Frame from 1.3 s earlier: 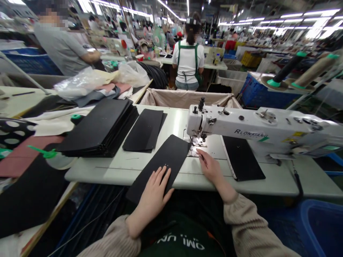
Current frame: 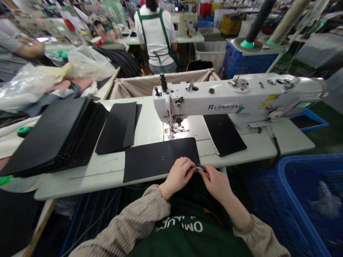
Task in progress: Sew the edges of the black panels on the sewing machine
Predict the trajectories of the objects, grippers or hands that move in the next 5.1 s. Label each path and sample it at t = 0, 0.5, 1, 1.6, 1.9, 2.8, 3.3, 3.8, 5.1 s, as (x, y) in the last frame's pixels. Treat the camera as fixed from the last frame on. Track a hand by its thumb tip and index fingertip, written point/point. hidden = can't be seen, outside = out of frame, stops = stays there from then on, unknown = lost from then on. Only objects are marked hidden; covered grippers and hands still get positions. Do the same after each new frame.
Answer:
black panel with beige backing: (162, 159) (162, 158) (162, 157) (162, 158) (163, 157) (162, 158) (159, 166) (158, 175) (41, 129)
small metal thread snips: (201, 168) (204, 169) (204, 168) (204, 169) (203, 169) (208, 168) (210, 155) (209, 144) (230, 156)
left hand: (195, 168)/(196, 169) (195, 168)/(195, 170) (195, 167)/(197, 166) (198, 167)/(198, 167) (198, 165)/(197, 166) (161, 180)/(163, 173) (120, 173)/(122, 168) (102, 162)/(112, 157) (54, 158)/(59, 145)
right hand: (202, 171)/(204, 174) (206, 173)/(207, 174) (204, 172)/(205, 173) (206, 172)/(206, 175) (204, 173)/(206, 175) (202, 169)/(204, 161) (202, 157)/(200, 155) (200, 148)/(199, 145) (229, 159)/(225, 152)

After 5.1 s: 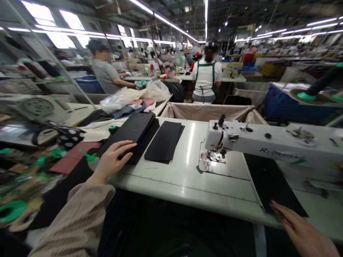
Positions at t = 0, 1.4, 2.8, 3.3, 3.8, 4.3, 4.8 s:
black panel with beige backing: (273, 183) (195, 197) (195, 189) (194, 185) (193, 175) (195, 163) (196, 153)
small metal thread snips: (279, 213) (213, 171) stops
left hand: (132, 154)/(136, 146) (203, 173)/(206, 163) (205, 175)/(209, 161) (204, 171)/(209, 163) (203, 168)/(209, 165) stops
right hand: (278, 216)/(270, 203) (216, 173)/(211, 162) stops

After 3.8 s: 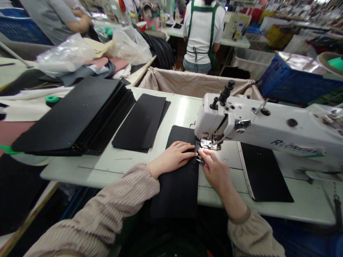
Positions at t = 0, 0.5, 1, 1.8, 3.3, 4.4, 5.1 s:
black panel with beige backing: (177, 168) (181, 153) (183, 140) (185, 122) (185, 118) (161, 195) (181, 194)
small metal thread snips: (201, 160) (201, 161) (200, 160) (203, 162) (203, 161) (239, 196) (242, 210)
left hand: (191, 159)/(198, 155) (190, 158)/(198, 155) (190, 158)/(198, 154) (190, 155)/(196, 149) (193, 151)/(197, 142) (164, 214)/(187, 194) (223, 199)/(221, 199)
right hand: (205, 163)/(199, 151) (206, 163)/(199, 150) (206, 163)/(199, 151) (206, 162)/(200, 151) (205, 163)/(199, 151) (234, 193)/(227, 180) (239, 215)/(236, 211)

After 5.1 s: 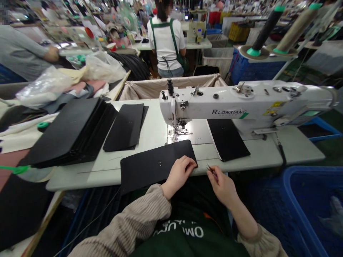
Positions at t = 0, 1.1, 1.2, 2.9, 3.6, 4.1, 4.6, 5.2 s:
black panel with beige backing: (159, 166) (157, 165) (156, 165) (59, 127) stops
black panel with beige backing: (228, 140) (228, 140) (228, 140) (227, 141) (174, 174) (155, 178) (163, 170) (164, 168)
small metal thread snips: (211, 170) (202, 171) (205, 168) (231, 162) (169, 194) (179, 145) stops
left hand: (196, 165)/(195, 166) (191, 173)/(187, 177) (189, 180)/(179, 186) (59, 149)/(69, 143) (188, 172)/(196, 158) (164, 156)/(167, 144) (172, 151)/(174, 138) (172, 150)/(175, 137)
right hand: (208, 173)/(209, 172) (201, 173)/(204, 176) (202, 172)/(205, 173) (228, 163)/(226, 155) (160, 201)/(162, 197) (182, 146)/(176, 137) stops

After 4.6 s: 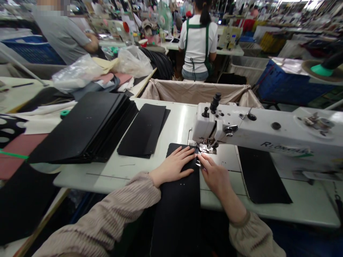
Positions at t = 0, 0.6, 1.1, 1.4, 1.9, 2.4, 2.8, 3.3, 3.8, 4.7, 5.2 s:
black panel with beige backing: (178, 193) (180, 191) (180, 188) (180, 182) (179, 168) (182, 154) (183, 144) (183, 134) (184, 126) stops
left hand: (193, 172)/(198, 156) (194, 171)/(198, 155) (193, 170)/(198, 155) (192, 167)/(198, 157) (192, 166)/(198, 159) (192, 166)/(198, 159) (191, 165)/(197, 158) (191, 164)/(196, 157) (191, 159)/(195, 149) (190, 156)/(196, 148) (190, 153)/(194, 141)

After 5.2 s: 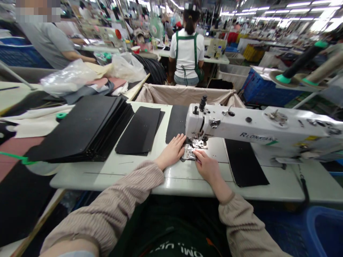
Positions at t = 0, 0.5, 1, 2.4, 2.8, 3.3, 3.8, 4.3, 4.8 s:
black panel with beige backing: (178, 125) (168, 166) (172, 180) (176, 180) (175, 178) (169, 200) (110, 132) (78, 124) (82, 123)
black panel with beige backing: (139, 130) (139, 130) (139, 130) (139, 130) (139, 130) (139, 130) (139, 130) (139, 130) (143, 124)
small metal thread snips: (197, 160) (208, 161) (220, 186) (217, 194) (222, 193) (222, 169) (213, 167) (202, 179) (200, 182)
left hand: (184, 148)/(187, 138) (185, 168)/(177, 152) (178, 200)/(189, 181) (213, 194)/(212, 194) (171, 201)/(180, 187) (117, 172)/(120, 171) outside/(2, 111) (101, 150)/(102, 140) (132, 136)/(137, 136)
right hand: (198, 160)/(193, 151) (205, 161)/(200, 154) (218, 186)/(212, 176) (217, 196)/(219, 201) (216, 194)/(216, 185) (213, 171)/(213, 171) (205, 167)/(201, 165) (196, 178)/(194, 174) (196, 184)/(193, 178)

